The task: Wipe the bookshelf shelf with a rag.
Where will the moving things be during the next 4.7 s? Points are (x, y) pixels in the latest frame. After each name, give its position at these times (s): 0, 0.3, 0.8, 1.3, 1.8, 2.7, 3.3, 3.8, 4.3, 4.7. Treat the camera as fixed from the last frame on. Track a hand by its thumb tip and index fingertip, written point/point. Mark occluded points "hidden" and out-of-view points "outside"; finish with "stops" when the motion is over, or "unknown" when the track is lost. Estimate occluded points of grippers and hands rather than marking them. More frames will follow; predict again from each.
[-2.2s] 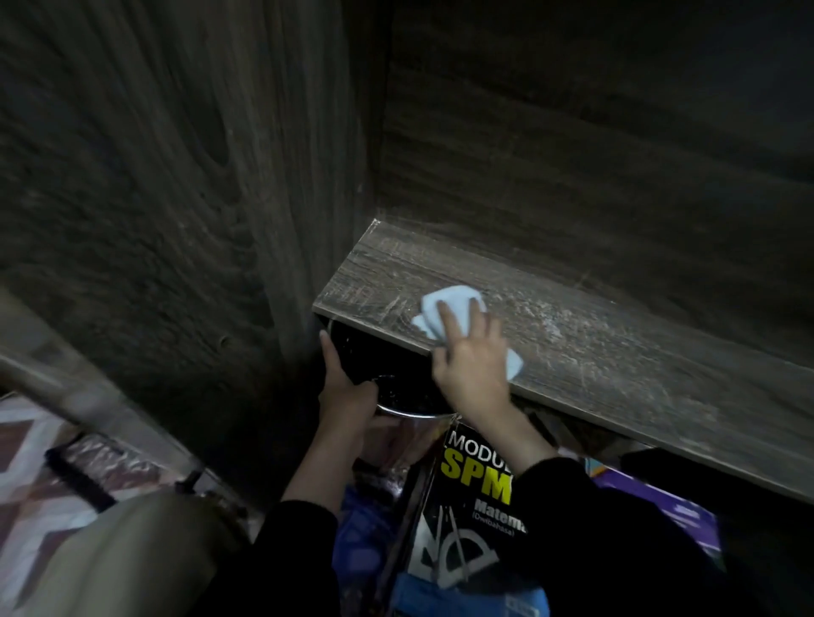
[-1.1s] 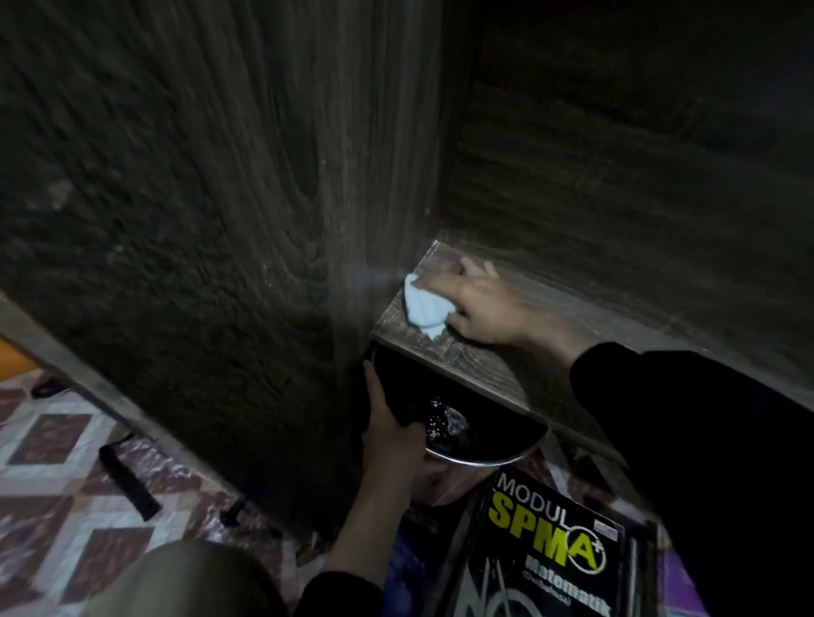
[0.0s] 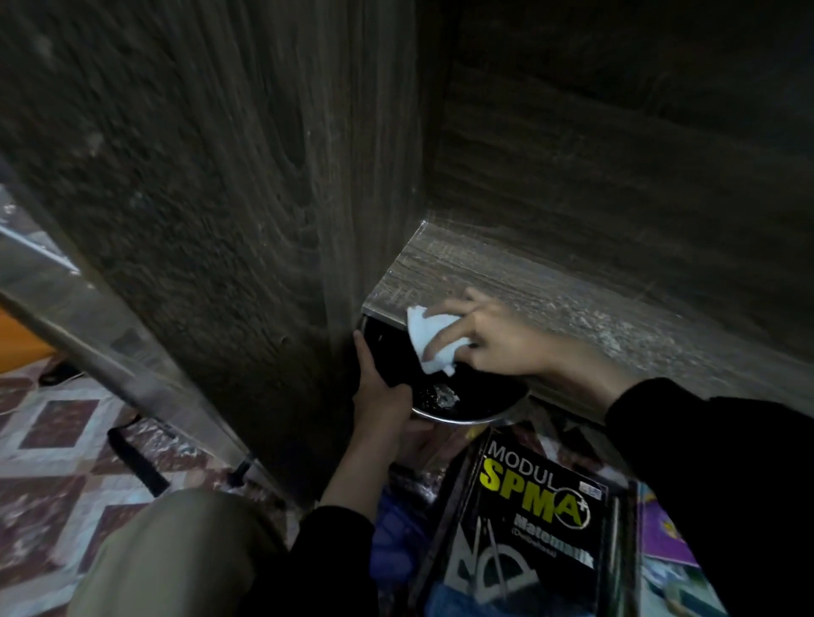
light blue rag: (436, 338) (525, 282) (495, 305) (582, 348) (515, 313) (692, 388) (409, 318) (587, 285) (449, 319) (492, 254)
round metal bin: (439, 397) (442, 395) (445, 399) (445, 406) (451, 404) (448, 401) (447, 416) (447, 399) stops
left hand: (407, 388)/(356, 325) (409, 396)/(357, 330) (414, 395)/(367, 331) (419, 399)/(372, 335) (417, 397)/(374, 332) (420, 402)/(377, 336) (428, 383)/(381, 328) (411, 399)/(368, 332) stops
right hand: (454, 348)/(416, 358) (518, 298)/(522, 267) (505, 337)/(505, 281) (550, 360)/(583, 320) (526, 348)/(521, 293) (649, 393)/(682, 362) (431, 344)/(408, 298) (551, 294)/(578, 274) (463, 342)/(436, 310) (479, 266)/(494, 238)

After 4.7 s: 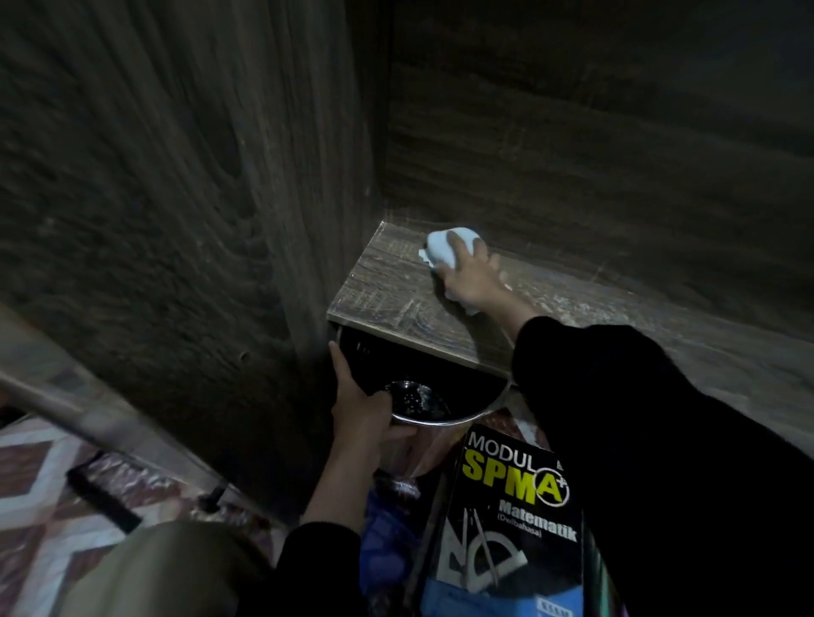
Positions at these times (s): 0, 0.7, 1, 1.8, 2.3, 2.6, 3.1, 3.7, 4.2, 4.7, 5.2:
light blue rag: (452, 249) (409, 331) (395, 301) (772, 349) (451, 337) (433, 390) (471, 426) (472, 441) outside hidden outside
round metal bin: (420, 397) (418, 396) (419, 396) (425, 396) (412, 401) (418, 432) (400, 409) (402, 406) (413, 410) stops
left hand: (384, 399)/(331, 338) (381, 396)/(326, 336) (381, 396)/(328, 338) (393, 397)/(344, 336) (389, 398)/(342, 337) (399, 408)/(347, 348) (375, 440)/(328, 382) (380, 443)/(341, 396) outside unknown
right hand: (440, 262)/(452, 233) (425, 343)/(390, 339) (401, 325)/(379, 289) (739, 364)/(766, 343) (459, 375)/(431, 330) (459, 422)/(416, 400) (474, 452)/(477, 410) (473, 441)/(478, 412) outside unknown

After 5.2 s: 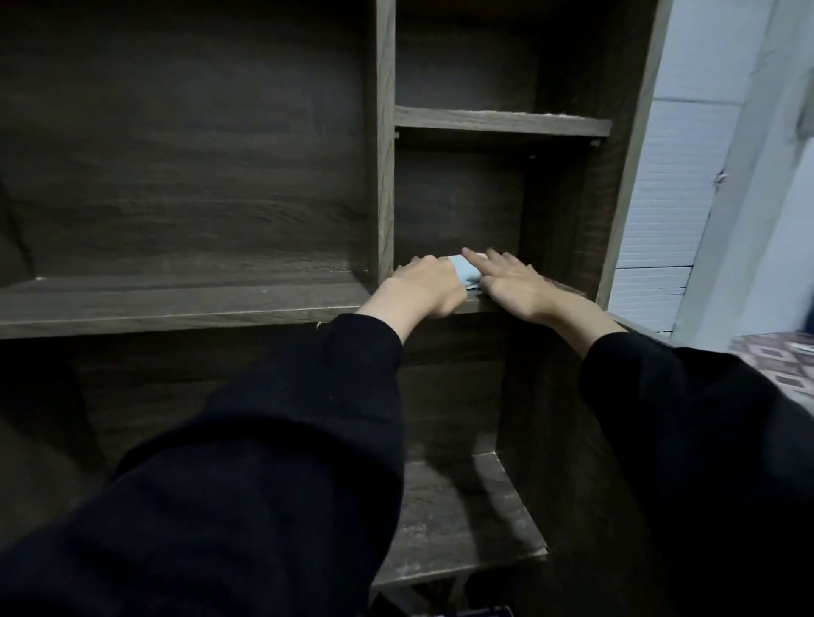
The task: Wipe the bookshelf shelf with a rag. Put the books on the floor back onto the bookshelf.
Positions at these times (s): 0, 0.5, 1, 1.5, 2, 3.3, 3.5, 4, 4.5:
left hand: (442, 285)/(434, 272) (459, 282)/(451, 246) (451, 316)/(457, 276) outside outside outside outside outside outside/(102, 557)
right hand: (483, 275)/(466, 245) (481, 276)/(469, 232) (483, 311)/(490, 251) outside outside outside outside outside outside/(237, 563)

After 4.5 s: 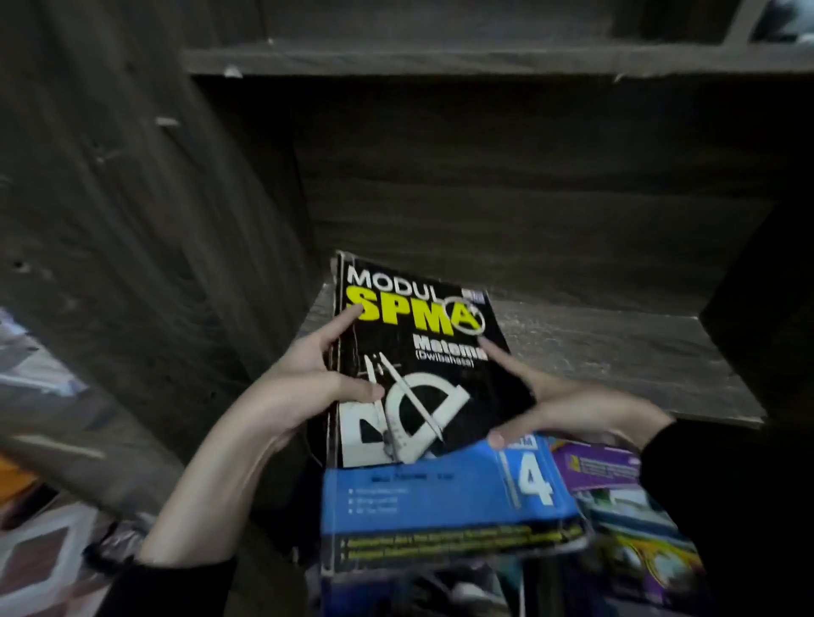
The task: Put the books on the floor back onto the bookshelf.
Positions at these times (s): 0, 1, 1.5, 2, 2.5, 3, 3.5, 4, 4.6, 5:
book stack with black Modul SPM cover: (430, 401) (309, 233) (299, 230) (384, 295) stops
purple notebook stack: (623, 528) hidden hidden hidden (618, 541) (616, 550) (577, 541) (564, 550) (553, 549) (522, 508)
left hand: (381, 397)/(371, 301) (299, 285)/(270, 227) (307, 312)/(284, 266) (384, 312)/(371, 312) (576, 501)/(555, 465) (592, 531)/(543, 485) (547, 527)/(502, 469) (528, 522)/(503, 479) (513, 524)/(527, 505) (464, 486)/(471, 442)
right hand: (489, 454)/(470, 337) (344, 270)/(341, 192) (341, 293)/(341, 227) (423, 317)/(425, 315) (632, 511)/(648, 486) (624, 536)/(674, 502) (605, 520)/(655, 496) (603, 542)/(649, 503) (601, 559)/(582, 523) (603, 531)/(565, 441)

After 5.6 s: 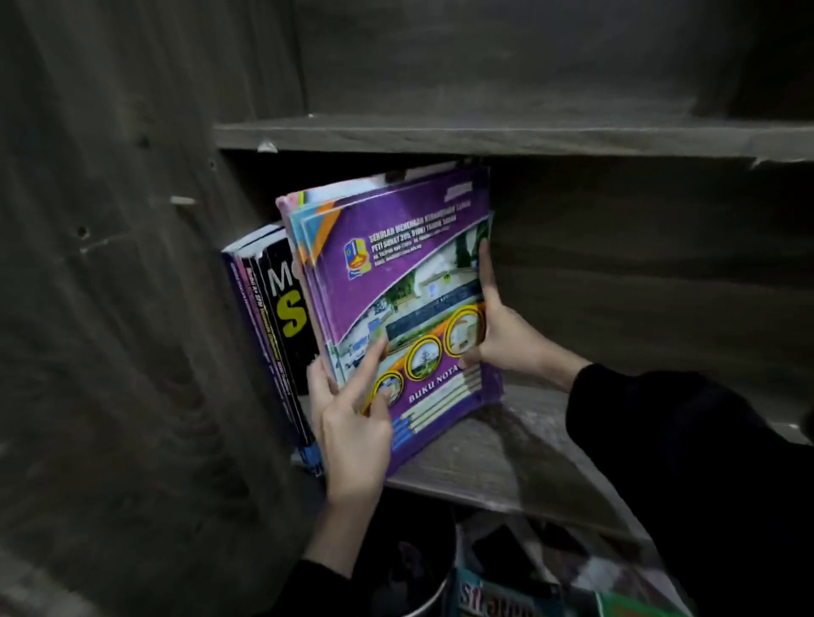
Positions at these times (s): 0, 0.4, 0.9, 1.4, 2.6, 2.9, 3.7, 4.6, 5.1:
purple notebook stack: (401, 312) (353, 323) (353, 324) (320, 328) stops
book stack with teal Strategi cover: (502, 600) (502, 600) (502, 600) (502, 600) outside outside outside (449, 343) (411, 320)
left hand: (383, 386)/(378, 327) (354, 397)/(337, 352) (366, 446)/(317, 400) (422, 491)/(413, 442) outside outside outside/(529, 568) (421, 374)/(396, 302) (400, 365)/(382, 324)
right hand: (456, 357)/(485, 236) (404, 352)/(411, 255) (387, 410)/(409, 327) (434, 416)/(431, 368) outside outside outside (487, 381)/(503, 257) (437, 344)/(436, 253)

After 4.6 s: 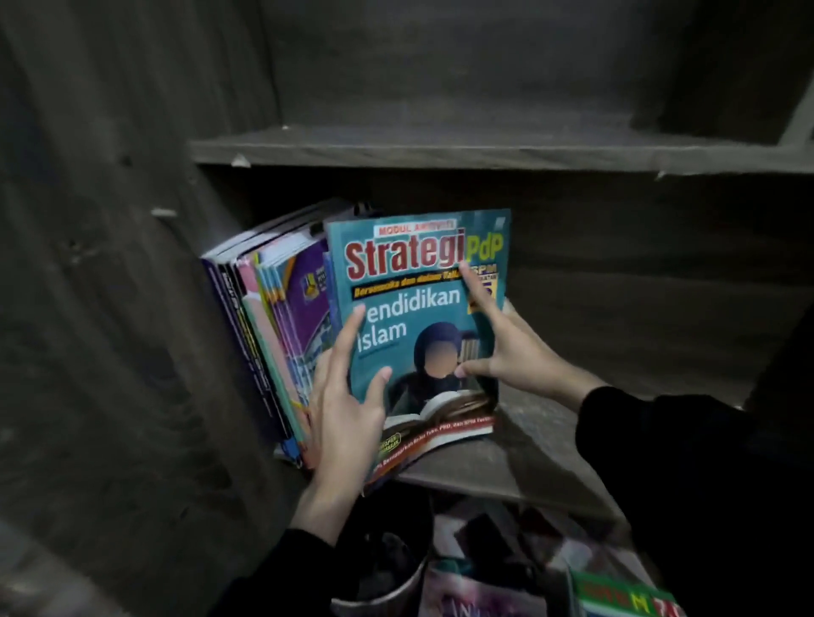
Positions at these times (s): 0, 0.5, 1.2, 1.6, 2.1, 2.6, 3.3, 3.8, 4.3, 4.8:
book stack with teal Strategi cover: (417, 337) (385, 318) (369, 330) (399, 384) stops
book stack with green OMGM cover: (623, 600) (623, 600) (623, 600) (623, 600) outside outside outside outside outside outside
left hand: (389, 366)/(362, 301) (374, 359)/(353, 321) (397, 443)/(367, 383) (481, 479)/(484, 432) outside/(567, 587) outside/(557, 616) outside outside/(519, 600) outside/(557, 606) outside/(529, 612)
right hand: (452, 372)/(462, 258) (410, 339)/(406, 255) (417, 384)/(412, 308) (511, 425)/(488, 414) outside outside outside outside outside outside

